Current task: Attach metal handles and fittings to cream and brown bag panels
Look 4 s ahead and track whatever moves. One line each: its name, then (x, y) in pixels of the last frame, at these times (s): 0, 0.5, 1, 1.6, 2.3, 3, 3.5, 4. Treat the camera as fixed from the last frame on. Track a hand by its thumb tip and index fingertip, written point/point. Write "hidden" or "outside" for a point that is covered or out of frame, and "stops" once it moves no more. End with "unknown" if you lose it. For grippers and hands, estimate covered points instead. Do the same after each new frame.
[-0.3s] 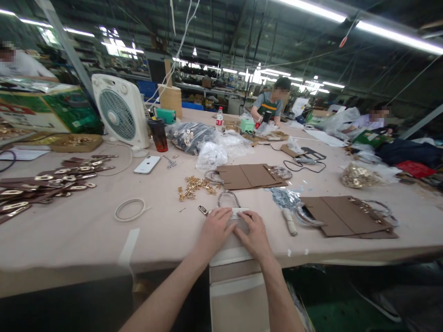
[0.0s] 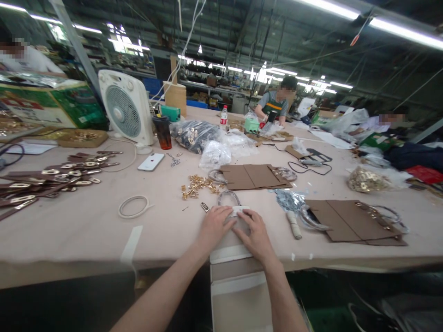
left hand: (235, 220)/(235, 211) (236, 222)/(234, 210) (235, 222)/(237, 211) (249, 218)/(247, 212) (248, 217)/(248, 212) (250, 220)/(246, 214) (249, 219)/(246, 215) (249, 218)/(250, 211)
right hand: (236, 228)/(238, 214) (241, 227)/(252, 205) (243, 226)/(252, 207) (249, 222)/(251, 209) (253, 224)/(251, 212) (251, 227)/(250, 214) (250, 226)/(249, 213) (253, 226)/(253, 211)

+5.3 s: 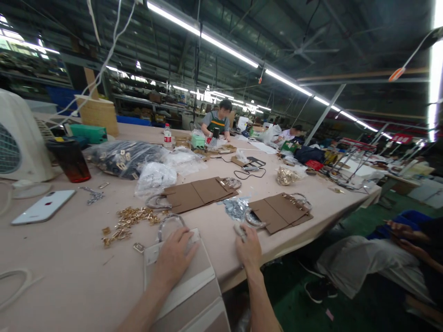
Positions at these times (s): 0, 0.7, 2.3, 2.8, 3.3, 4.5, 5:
cream and taupe bag panel with handle: (190, 305) (188, 307) (183, 308) (180, 311) (180, 320) (175, 322) (181, 316)
small silver metal plate: hidden hidden hidden (234, 207) (202, 224) (193, 237) (191, 240)
left hand: (195, 243)/(194, 235) (193, 244)/(193, 236) (192, 245)/(190, 237) (191, 247)/(189, 237) (189, 254)/(182, 242) (174, 256)/(173, 243) (193, 248)/(189, 240)
right hand: (242, 238)/(240, 227) (238, 217)/(237, 215) (234, 212)/(234, 210) (236, 202)/(239, 201) (201, 229)/(204, 223) (194, 235)/(195, 234) (193, 238)/(193, 236)

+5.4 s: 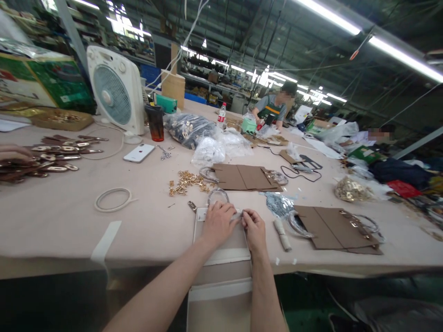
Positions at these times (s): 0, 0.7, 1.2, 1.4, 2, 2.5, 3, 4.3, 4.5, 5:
right hand: (245, 212)/(242, 212) (244, 212)/(242, 213) (245, 213)/(243, 214) (242, 214)/(240, 215) (238, 213)/(236, 213) (238, 213)/(235, 213) (237, 213)/(236, 213) (285, 203)/(282, 199) (278, 203)/(275, 198) (276, 204)/(273, 201)

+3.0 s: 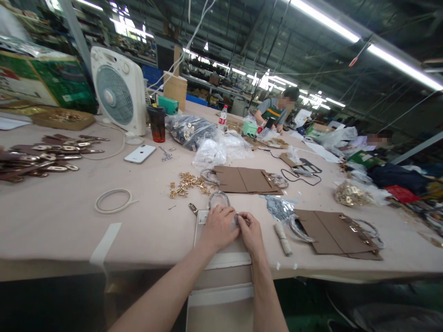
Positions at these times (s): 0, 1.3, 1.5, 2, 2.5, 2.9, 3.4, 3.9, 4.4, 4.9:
small silver metal plate: hidden hidden hidden hidden hidden (276, 206) (247, 202) (227, 213) (222, 215) (219, 217)
left hand: (239, 226)/(239, 214) (240, 226)/(242, 214) (239, 226)/(241, 214) (239, 227)/(241, 213) (236, 230)/(237, 208) (222, 228)/(221, 217) stops
right hand: (239, 217)/(237, 216) (286, 207)/(283, 202) (278, 207)/(275, 202) (276, 207)/(274, 204) (273, 208)/(271, 206) (273, 208)/(274, 203) (246, 206)/(246, 203) (227, 216)/(224, 212) (223, 219)/(218, 218) (221, 220)/(214, 220)

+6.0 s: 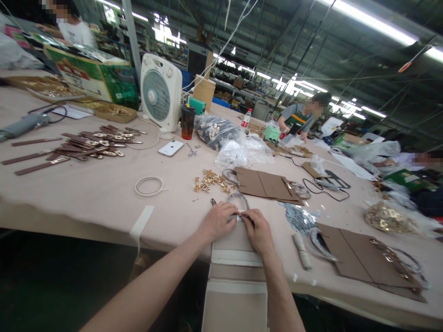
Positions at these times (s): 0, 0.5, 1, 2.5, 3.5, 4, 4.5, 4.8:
small silver metal plate: hidden hidden hidden (288, 214) (268, 207) (229, 213) (223, 217) (222, 217)
left hand: (234, 219)/(240, 215) (238, 218)/(244, 216) (239, 216)/(244, 213) (220, 209)/(227, 202) (227, 222)/(227, 218) (227, 220)/(228, 219) (227, 225)/(228, 215) (226, 224)/(227, 215)
right hand: (244, 218)/(239, 217) (253, 220)/(247, 212) (300, 215)/(297, 208) (291, 216)/(291, 217) (270, 213)/(268, 205) (232, 216)/(231, 210) (228, 218)/(225, 215) (227, 217)/(224, 214)

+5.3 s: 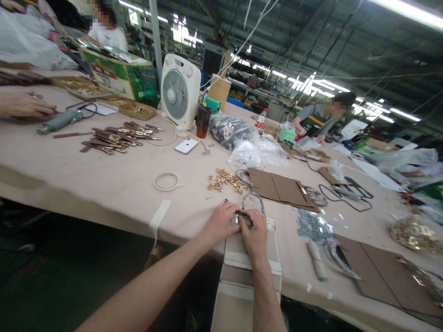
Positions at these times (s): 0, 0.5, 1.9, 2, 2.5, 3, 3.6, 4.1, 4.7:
cream and taupe bag panel with handle: (249, 276) (248, 277) (258, 278) (260, 280) (259, 282) (260, 285) (259, 284) (259, 279) (259, 274)
tape-wrapped hand tool: (317, 261) (317, 261) (309, 239) (308, 238) (299, 241) (306, 248) (301, 248) (304, 240) (292, 229)
left hand: (239, 224)/(242, 215) (243, 227)/(245, 213) (273, 234)/(277, 232) (274, 234)/(278, 231) (274, 236)/(280, 232) (274, 239)/(282, 234) (274, 240)/(280, 235) (273, 235)/(278, 229) (273, 231)/(276, 226)
right hand: (242, 217)/(240, 214) (271, 235)/(273, 228) unknown

